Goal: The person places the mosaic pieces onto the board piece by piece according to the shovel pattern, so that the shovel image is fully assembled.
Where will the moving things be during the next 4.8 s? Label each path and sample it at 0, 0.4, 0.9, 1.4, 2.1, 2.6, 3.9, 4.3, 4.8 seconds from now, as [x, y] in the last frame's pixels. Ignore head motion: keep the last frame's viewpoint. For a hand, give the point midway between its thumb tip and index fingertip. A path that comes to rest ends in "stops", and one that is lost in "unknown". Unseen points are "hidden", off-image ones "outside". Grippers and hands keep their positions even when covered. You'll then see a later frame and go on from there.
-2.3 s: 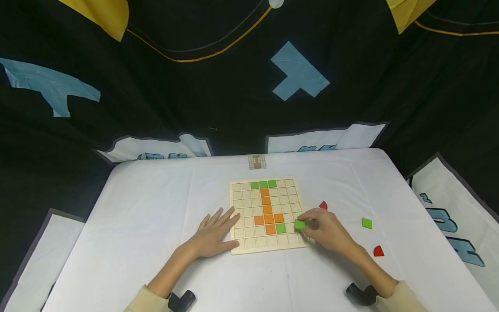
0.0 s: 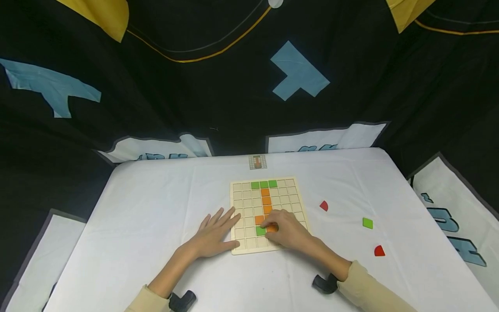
green square tile: [368, 223] [368, 223] [368, 223] [368, 222] [362, 218] [328, 218] [276, 240] stops
right hand: [258, 230] [285, 219] [339, 216] [355, 221] [349, 218] [317, 217] [267, 240] stops

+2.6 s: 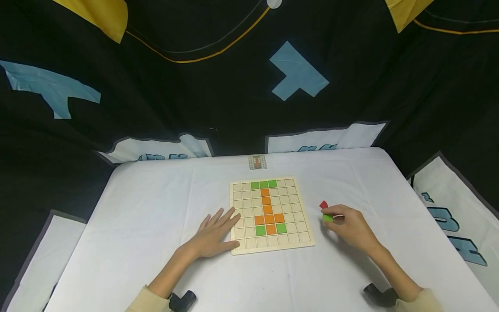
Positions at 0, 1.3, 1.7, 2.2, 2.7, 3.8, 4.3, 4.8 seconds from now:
green square tile: [327, 218] [276, 240] stops
red quarter-circle tile: [324, 205] [324, 205] [324, 205] [324, 205] [324, 205] [324, 209] [309, 218] [290, 232]
right hand: [316, 217] [266, 240] [266, 240] [269, 240] [297, 225] [316, 210] [301, 220] [282, 235]

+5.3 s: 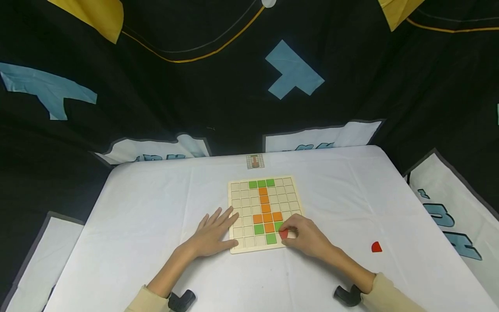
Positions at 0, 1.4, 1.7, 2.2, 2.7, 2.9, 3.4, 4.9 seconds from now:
red quarter-circle tile: [377, 248] [377, 248] [377, 248] [377, 248] [377, 248] [377, 248] [377, 247] [300, 231]
right hand: [275, 236] [273, 237] [272, 237] [274, 236] [310, 227] [332, 227] [366, 242] [292, 231]

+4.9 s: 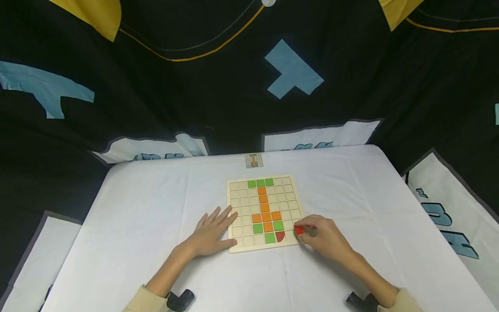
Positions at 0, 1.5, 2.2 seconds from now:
red quarter-circle tile: [299, 231] [258, 239] [260, 238]
right hand: [291, 230] [251, 239] [252, 240]

